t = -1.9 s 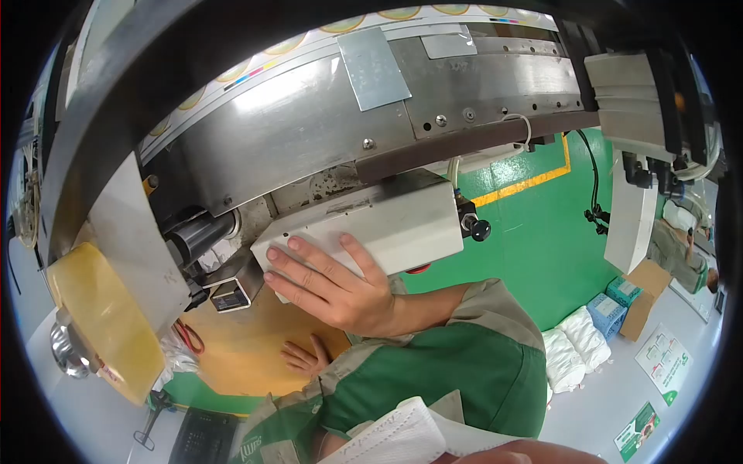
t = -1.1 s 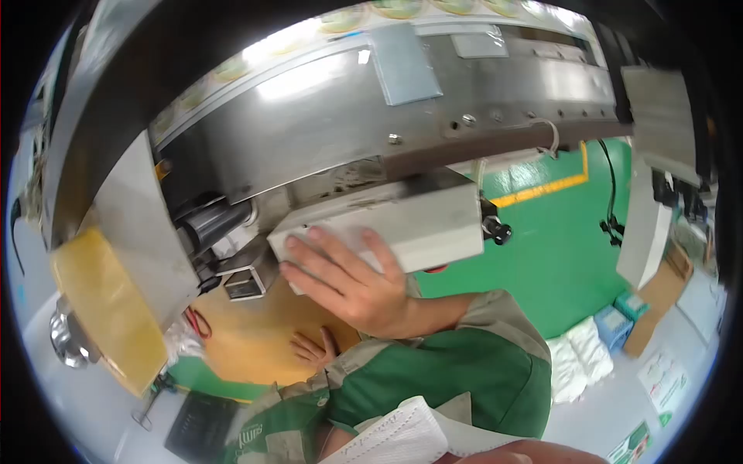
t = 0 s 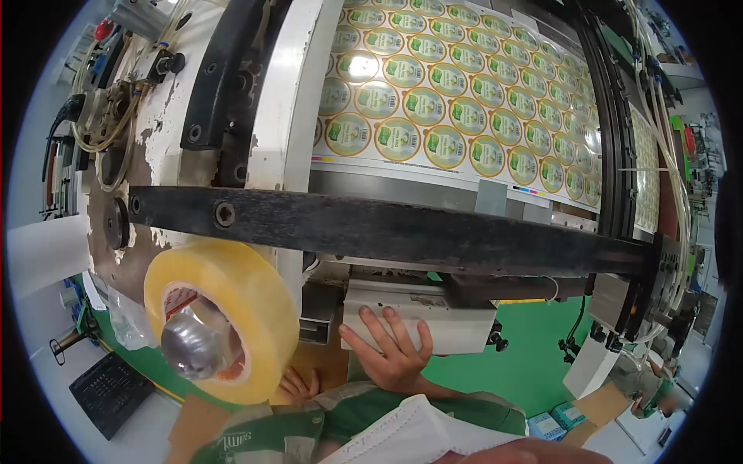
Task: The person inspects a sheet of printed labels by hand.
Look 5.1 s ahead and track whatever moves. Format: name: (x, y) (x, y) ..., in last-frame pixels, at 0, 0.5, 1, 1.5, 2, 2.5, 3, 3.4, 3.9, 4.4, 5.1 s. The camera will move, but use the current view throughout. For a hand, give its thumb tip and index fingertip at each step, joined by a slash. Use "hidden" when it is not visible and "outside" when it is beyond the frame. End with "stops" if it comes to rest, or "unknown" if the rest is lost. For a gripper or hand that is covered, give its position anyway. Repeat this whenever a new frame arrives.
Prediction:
left hand: (311, 381)/(311, 370) (318, 377)/(313, 364) (322, 379)/(315, 365) (332, 390)/(310, 365) (336, 404)/(317, 374) (316, 424)/(321, 408) (317, 435)/(325, 422) (301, 436)/(311, 430) (302, 431)/(306, 419) (388, 451)/(399, 442) (623, 396)/(629, 387)
right hand: (362, 340)/(348, 329) (365, 339)/(352, 324) (362, 343)/(349, 325) (361, 361)/(354, 346) (352, 367)/(377, 368) (359, 358)/(369, 368) (361, 383)/(386, 389) (347, 396)/(366, 416) (347, 367)/(376, 373) outside (612, 361)/(615, 354)

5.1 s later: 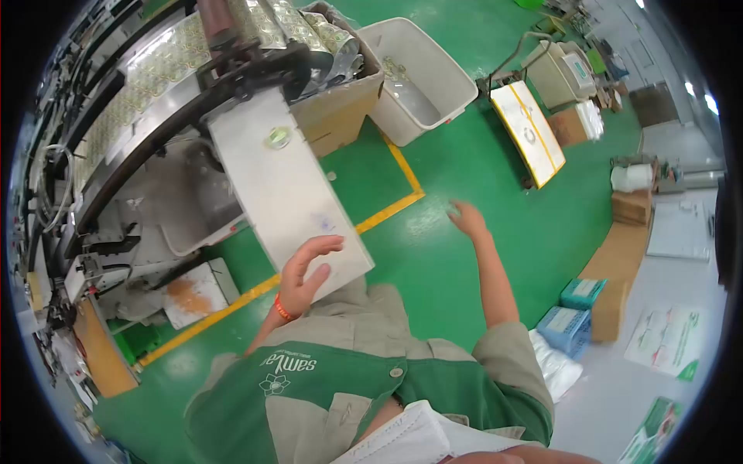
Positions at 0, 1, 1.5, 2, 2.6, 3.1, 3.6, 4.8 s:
long sheet of printed round labels: (163, 75) (288, 46) (297, 52) (298, 50) (298, 50) (303, 51) (302, 56) (302, 62)
left hand: (329, 267)/(336, 240) (294, 44)/(290, 46) (303, 37)/(300, 35) (299, 47)/(296, 45) (290, 46)/(284, 44) (287, 49)/(281, 48) (283, 42)/(276, 38) (285, 40)/(279, 35)
right hand: (448, 213)/(452, 201) (348, 60)/(341, 56) (335, 6)/(330, 6) (333, 13)/(329, 14) (334, 15)/(330, 15) (334, 16)/(330, 16) (333, 14)/(329, 13) (340, 24)/(337, 16)

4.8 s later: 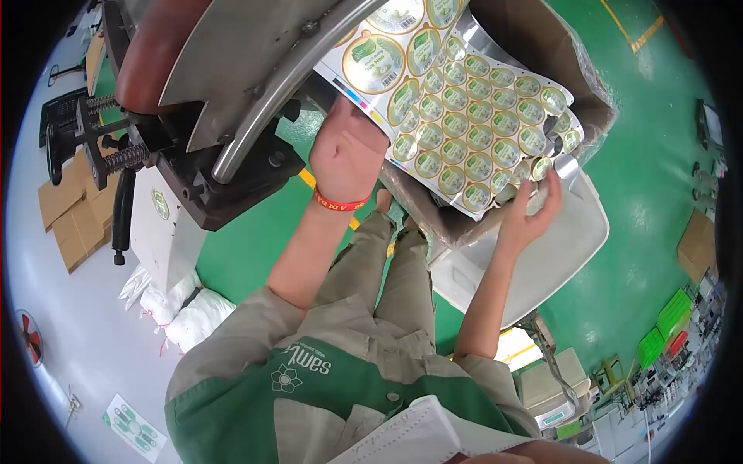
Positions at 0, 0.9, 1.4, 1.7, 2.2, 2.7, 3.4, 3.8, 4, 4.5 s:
long sheet of printed round labels: (447, 107) (444, 93) (418, 47) (444, 75) (436, 91) (452, 89) (443, 80) (462, 63) stops
round green foil label: hidden (402, 86) (426, 78) (441, 124) (522, 235) hidden hidden hidden hidden hidden
small stack of round green labels: hidden hidden hidden hidden hidden hidden (376, 62) (420, 107) (425, 115) (417, 105)
left hand: (329, 100)/(370, 63) (374, 102)/(401, 82) (345, 81)/(374, 68) (378, 111)/(402, 95) (341, 85)/(364, 55) (351, 90)/(379, 57) (336, 89)/(372, 57) (374, 120)/(403, 99) (390, 125)/(414, 100) (379, 106)/(394, 100)
right hand: (528, 183)/(551, 173) (453, 129)/(491, 92) (414, 86)/(431, 54) (433, 126)/(446, 111) (548, 252)/(550, 256) (527, 157)/(530, 142) (468, 125)/(471, 110) (409, 115)/(437, 73) (421, 125)/(446, 92) (412, 109)/(426, 69)

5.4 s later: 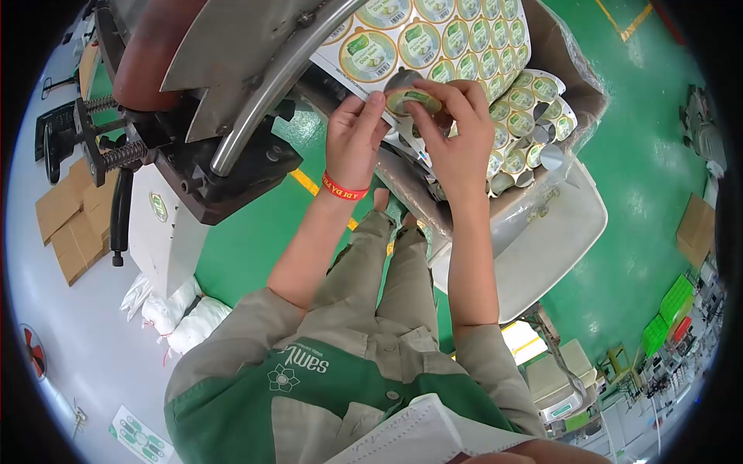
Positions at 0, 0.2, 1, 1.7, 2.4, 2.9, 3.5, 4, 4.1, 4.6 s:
long sheet of printed round labels: (447, 56) (441, 64) (443, 74) (447, 73) (458, 69) (432, 37) (420, 40) (426, 52) (426, 54) (434, 53)
small stack of round green labels: (413, 102) (491, 126) hidden hidden hidden hidden hidden hidden hidden hidden
left hand: (377, 94)/(390, 97) (371, 91)/(383, 96) (350, 95)/(365, 71) (340, 91)/(359, 63) (368, 101)/(381, 85) (410, 133)/(415, 104) (391, 107)/(387, 82) (368, 99)/(373, 76) (369, 99)/(374, 76) (362, 94)/(370, 73)
right hand: (416, 108)/(424, 85) (491, 136)/(505, 129) (530, 204)/(531, 188) (529, 201)/(534, 186) (492, 133)/(512, 108) (463, 104)/(485, 97) (466, 92)/(460, 91) (509, 161)/(542, 159) (505, 157)/(538, 151) (513, 153)/(536, 146)

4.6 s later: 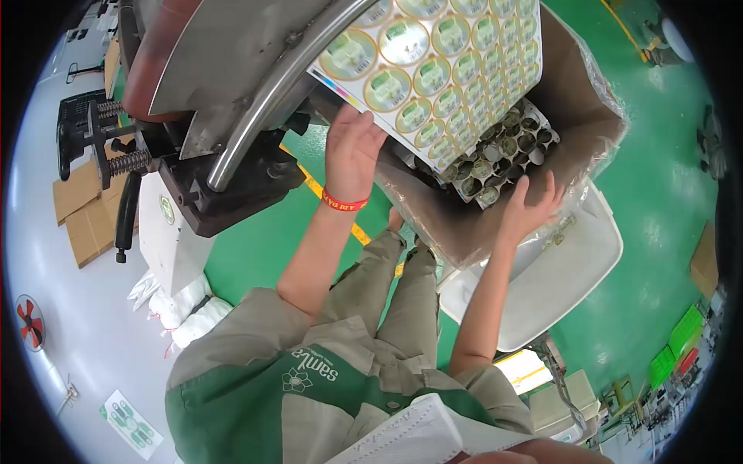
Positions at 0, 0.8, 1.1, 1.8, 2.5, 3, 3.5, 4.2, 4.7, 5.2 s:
long sheet of printed round labels: (441, 72) (443, 74) (445, 75) (476, 64) (470, 100) (474, 115) (469, 113) (441, 101) (435, 78) (437, 79)
small stack of round green labels: hidden (473, 116) (484, 127) (403, 95) (590, 238) hidden hidden hidden hidden hidden
small stack of round green labels: hidden hidden hidden hidden hidden hidden hidden (380, 89) (433, 116) (410, 117)
left hand: (365, 115)/(375, 92) (339, 98)/(366, 75) (338, 96)/(367, 73) (356, 96)/(384, 82) (340, 101)/(360, 76) (327, 100)/(360, 76) (329, 104)/(364, 81) (331, 106)/(364, 86) (358, 111)/(373, 90) (372, 113)/(384, 104)
right hand: (526, 180)/(551, 174) (473, 122)/(489, 112) (485, 132)/(504, 116) (410, 108)/(417, 91) (584, 252)/(581, 230) (572, 224)/(572, 202) (535, 174)/(561, 168) (475, 135)/(489, 118) (419, 119)/(434, 105) (407, 125)/(420, 103)

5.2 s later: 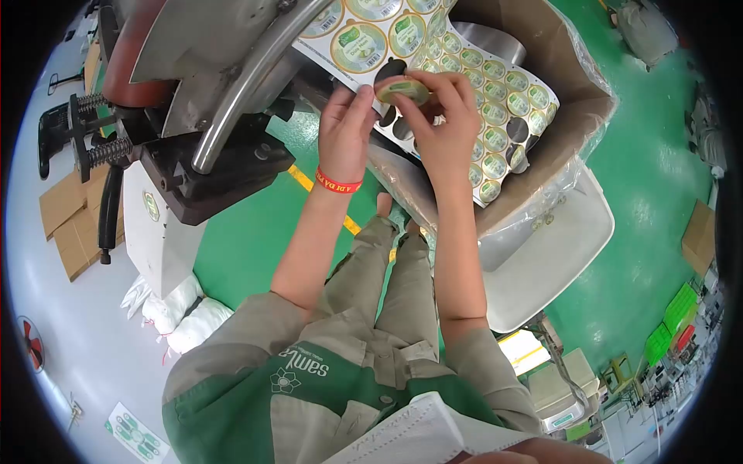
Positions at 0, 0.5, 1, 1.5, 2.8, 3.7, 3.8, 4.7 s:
long sheet of printed round labels: (430, 52) (426, 37) (409, 40) (427, 62) (429, 54) (432, 56) (433, 55) (435, 62)
small stack of round green labels: (403, 90) (400, 82) (439, 77) hidden hidden hidden hidden hidden
round green foil label: hidden hidden hidden hidden (460, 94) (465, 102) (463, 103) (476, 110)
left hand: (364, 88)/(376, 79) (343, 79)/(364, 64) (328, 73)/(343, 45) (340, 81)/(356, 59) (328, 78)/(359, 50) (330, 84)/(358, 58) (332, 84)/(358, 58) (346, 87)/(362, 66)
right hand: (400, 99)/(413, 76) (394, 84)/(407, 57) (439, 83)/(456, 76) (577, 213)/(563, 193) (452, 95)/(467, 86) (456, 102)/(489, 79) (456, 102)/(488, 79) (471, 108)/(500, 89)

